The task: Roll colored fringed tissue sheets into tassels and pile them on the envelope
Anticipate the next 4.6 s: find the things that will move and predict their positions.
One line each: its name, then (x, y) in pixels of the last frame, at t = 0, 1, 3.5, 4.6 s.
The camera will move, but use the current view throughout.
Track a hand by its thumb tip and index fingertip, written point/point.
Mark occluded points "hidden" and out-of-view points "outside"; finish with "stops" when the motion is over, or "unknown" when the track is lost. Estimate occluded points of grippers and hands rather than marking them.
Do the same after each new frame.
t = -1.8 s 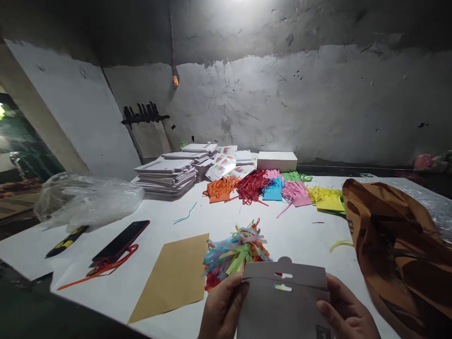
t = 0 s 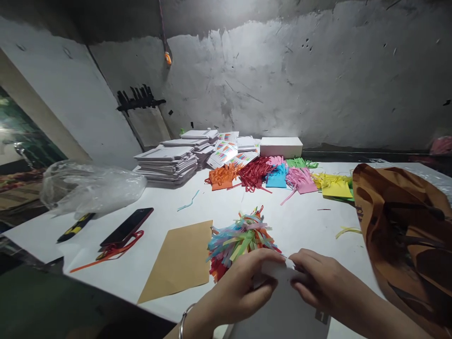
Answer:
white printed cardboard envelope: (281, 313) (285, 315) outside outside
tan sticker sheet: (181, 258) (181, 258) (155, 282) (175, 294)
left hand: (267, 285)/(284, 263) (291, 295)/(295, 259) (129, 321)/outside (115, 281)/(126, 284)
right hand: (302, 282)/(286, 272) (306, 288)/(304, 284) (182, 309)/(177, 300) (194, 245)/(195, 233)

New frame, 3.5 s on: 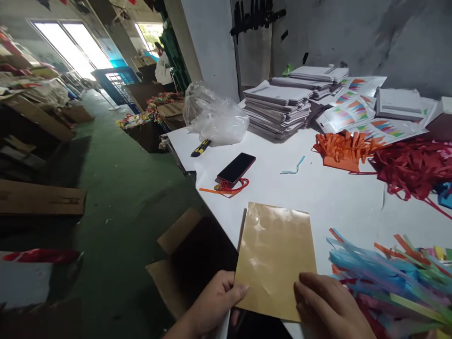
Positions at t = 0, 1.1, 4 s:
white printed cardboard envelope: (222, 330) (197, 308) outside
tan sticker sheet: (277, 259) (278, 267) outside
left hand: (253, 288)/(246, 316) (240, 229)/(244, 234) (308, 323)/(322, 299)
right hand: (298, 309)/(290, 290) (307, 229)/(303, 210) (348, 319)/(335, 323)

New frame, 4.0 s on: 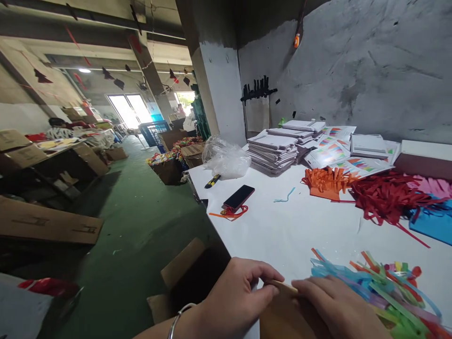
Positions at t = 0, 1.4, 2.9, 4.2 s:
white printed cardboard envelope: (251, 331) outside outside outside
tan sticker sheet: (286, 318) outside outside outside
left hand: (273, 291)/(284, 278) (297, 297)/(282, 312) (299, 304)/(294, 311) (308, 304)/(287, 322)
right hand: (303, 297)/(295, 300) (331, 338)/outside outside outside

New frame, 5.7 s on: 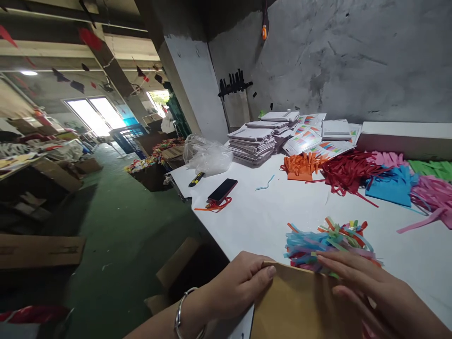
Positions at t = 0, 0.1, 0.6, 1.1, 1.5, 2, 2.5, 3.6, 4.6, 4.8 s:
white printed cardboard envelope: (237, 328) (244, 331) (246, 334) (250, 334) (253, 332) (223, 293) (244, 278) outside outside outside
tan sticker sheet: (304, 306) (297, 313) (285, 318) (289, 320) (293, 317) (283, 274) (271, 217) (283, 224) stops
left hand: (282, 270)/(279, 297) (287, 277)/(277, 301) (276, 267)/(258, 294) (279, 276)/(277, 301) (277, 276)/(280, 300) (255, 214)/(250, 231) (258, 207)/(256, 204) (360, 315)/(351, 327) (369, 328)/(354, 334) (368, 328)/(358, 333)
right hand: (330, 288)/(312, 266) (315, 287)/(297, 265) (292, 285)/(285, 277) (290, 281)/(287, 291) (297, 283)/(287, 279) (313, 278)/(311, 278) (279, 244)/(292, 217) outside (377, 336)/(367, 330) outside

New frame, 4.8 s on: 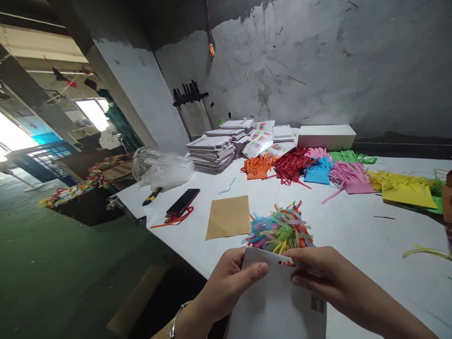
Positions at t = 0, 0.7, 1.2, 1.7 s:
white printed cardboard envelope: (277, 303) (242, 255) (230, 239) (226, 234)
multicolored tissue tassel bundle: (281, 233) (281, 233) (281, 233) (308, 247)

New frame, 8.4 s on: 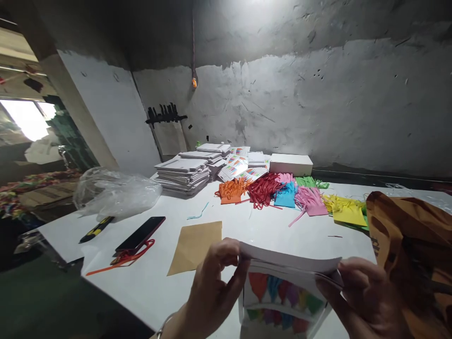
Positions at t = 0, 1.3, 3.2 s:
white printed cardboard envelope: (284, 297) (279, 303) (272, 298)
left hand: (240, 262)/(240, 253) (266, 296)/(265, 285) (261, 289)/(263, 256)
right hand: (324, 282)/(337, 258) (330, 308)/(303, 279) unknown

